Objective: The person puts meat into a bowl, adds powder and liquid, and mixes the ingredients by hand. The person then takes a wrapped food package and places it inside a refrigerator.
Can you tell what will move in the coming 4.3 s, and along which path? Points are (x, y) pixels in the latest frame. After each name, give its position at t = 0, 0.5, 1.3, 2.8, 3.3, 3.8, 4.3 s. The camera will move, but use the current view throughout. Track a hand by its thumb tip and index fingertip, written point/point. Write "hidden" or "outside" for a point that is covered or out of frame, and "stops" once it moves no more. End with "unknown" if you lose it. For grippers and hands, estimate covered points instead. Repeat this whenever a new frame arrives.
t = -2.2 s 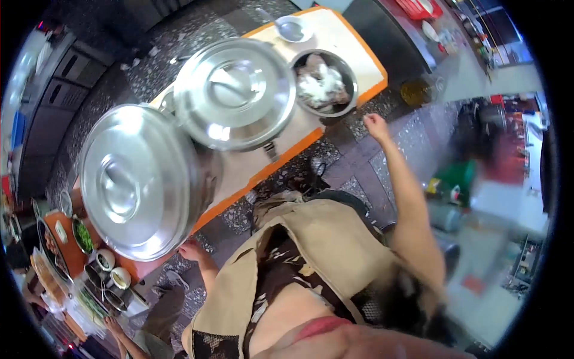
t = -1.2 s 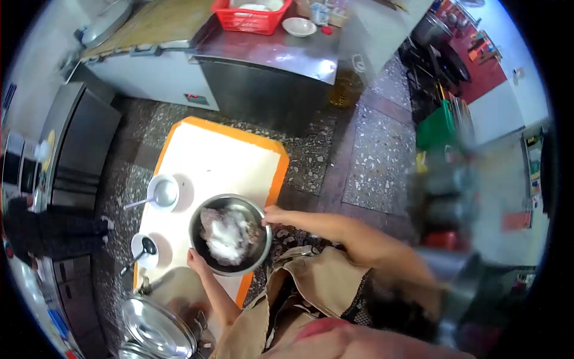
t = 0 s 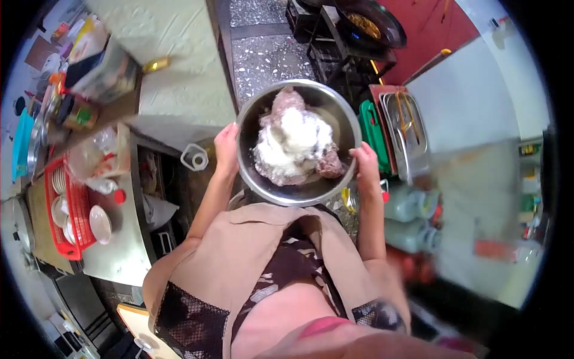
steel bowl of powdered meat: (299, 143) (324, 115) (284, 187) (154, 173) (170, 172) stops
gold-patterned plastic food bag: hidden (190, 266) (190, 266) (190, 266) (190, 266) (183, 262) (173, 248)
left hand: (235, 124)/(245, 122) (254, 97)/(258, 91) (238, 214)/(231, 205) (217, 291)/(215, 287) (207, 271)/(208, 269) (199, 263)/(198, 255) (195, 252)/(201, 243)
right hand: (353, 150)/(351, 146) (371, 107)/(365, 108) (320, 160)/(318, 159) (174, 150)/(178, 146) (223, 241)/(226, 243) (201, 218)/(204, 225) (208, 232)/(204, 230)

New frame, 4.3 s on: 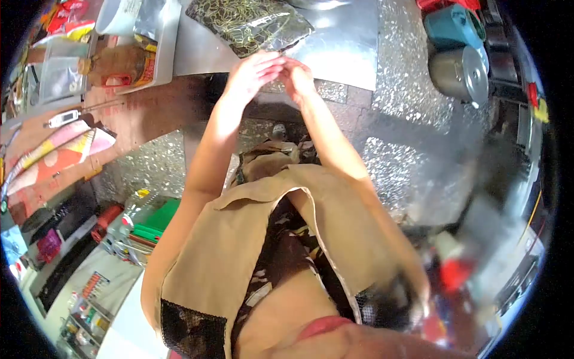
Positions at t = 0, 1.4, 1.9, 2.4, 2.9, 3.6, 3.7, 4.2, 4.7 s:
gold-patterned plastic food bag: (251, 22) (249, 20) (248, 20) (252, 16) (259, 17) (246, 15) (238, 8) stops
dark brown lump of food: hidden hidden hidden hidden hidden (273, 62) (293, 59) outside outside
left hand: (263, 51)/(277, 55) (248, 35)/(239, 14) (249, 32)/(239, 13) (250, 20)/(237, 16) (252, 21)/(239, 16) (248, 14)/(236, 11) stops
right hand: (284, 61)/(281, 57) (273, 33)/(269, 42) (271, 36)/(272, 43) (264, 34)/(251, 36) (266, 34)/(252, 33) (279, 49)/(269, 51) (303, 56)/(287, 47) outside outside

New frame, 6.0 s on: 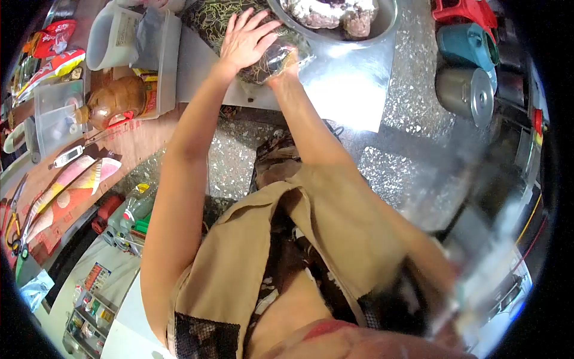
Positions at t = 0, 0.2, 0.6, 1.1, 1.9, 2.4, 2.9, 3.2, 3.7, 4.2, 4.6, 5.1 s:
dark brown lump of food: hidden hidden (294, 84) outside hidden hidden outside stops
small dark brown lump of food: hidden hidden hidden hidden hidden hidden hidden (346, 3) outside outside outside outside
right hand: (292, 40)/(272, 31) (290, 44)/(275, 37) (305, 69)/(291, 66) outside (286, 80)/(283, 64) (282, 58)/(299, 34) (283, 66)/(286, 54) (333, 6)/outside outside outside outside outside

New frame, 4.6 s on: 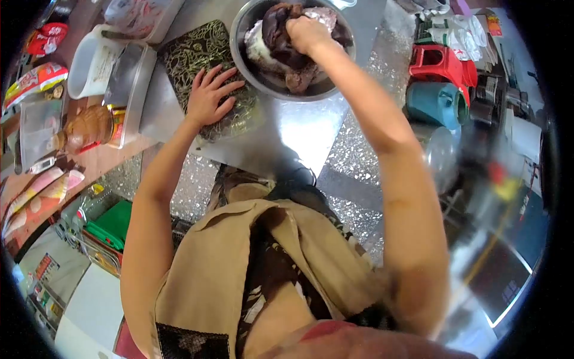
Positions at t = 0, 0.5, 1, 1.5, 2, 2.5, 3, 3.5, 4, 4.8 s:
small dark brown lump of food: (288, 17) (305, 38) stops
left hand: (232, 98)/(241, 82) (232, 99)/(239, 86) (233, 99)/(239, 85) (232, 100)/(241, 87) (234, 99)/(242, 83) (232, 99)/(240, 84) (231, 97)/(238, 82) (231, 96)/(237, 83) (202, 152)/(195, 144) (197, 149)/(200, 147)
right hand: (296, 35)/(293, 31) (301, 38)/(302, 34) (241, 316)/(218, 295) (289, 293)/(276, 287) (272, 28)/(293, 10) (283, 50)/(298, 33) (272, 55)/(287, 34) (295, 53)/(308, 41) (275, 132)/(276, 123) (287, 119)/(285, 111)

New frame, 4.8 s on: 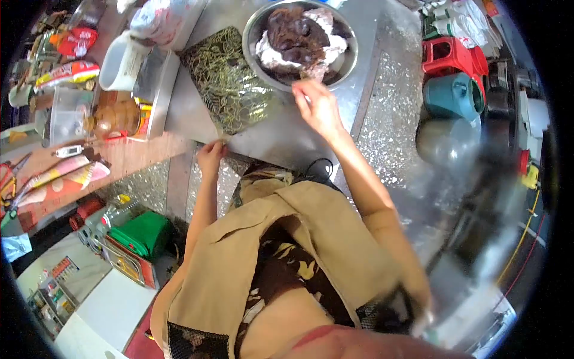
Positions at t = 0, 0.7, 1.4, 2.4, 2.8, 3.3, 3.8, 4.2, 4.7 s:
steel bowl of powdered meat: (300, 43) (305, 47) (281, 53) stops
gold-patterned plastic food bag: (227, 81) (227, 81) (225, 89) (222, 74) (226, 78) (226, 78) (234, 98) (230, 89) (219, 76)
left hand: (219, 142)/(222, 141) (282, 44)/(282, 33) (212, 94)/(207, 78) (214, 104)/(214, 87) (214, 104)/(215, 88) (203, 111)/(200, 96) (235, 135)/(209, 109) (236, 124)/(216, 100) (229, 125)/(234, 112)
right hand: (297, 96)/(295, 90) (330, 53)/(326, 54) (254, 110)/(260, 111) (248, 105)/(246, 104) (292, 79)/(305, 69) (281, 40)/(288, 40) (259, 132)/(263, 130) (257, 121)/(263, 116) (224, 98)/(220, 76)

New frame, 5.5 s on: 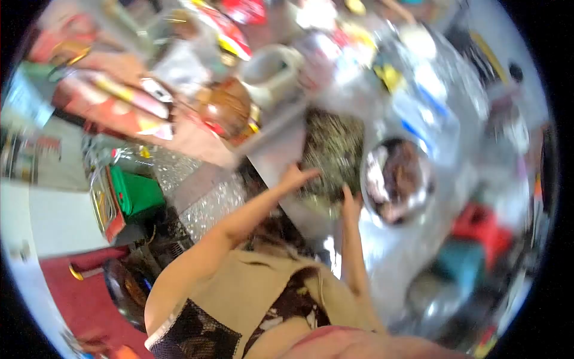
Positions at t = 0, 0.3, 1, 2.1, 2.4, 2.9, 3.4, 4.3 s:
gold-patterned plastic food bag: (332, 155) (313, 174) (315, 175) (89, 115) (87, 73) (156, 9) outside outside
left hand: (316, 172)/(298, 162) (295, 171)/(298, 179) (290, 196)/(281, 167) (78, 132)/(79, 129) (74, 91)/(80, 84) (138, 8)/(145, 3) outside outside
right hand: (345, 186)/(354, 185) (344, 198)/(347, 195) (345, 157)/(338, 145) (92, 118)/(94, 103) (88, 71)/(93, 60) (143, 12)/(153, 5) outside outside

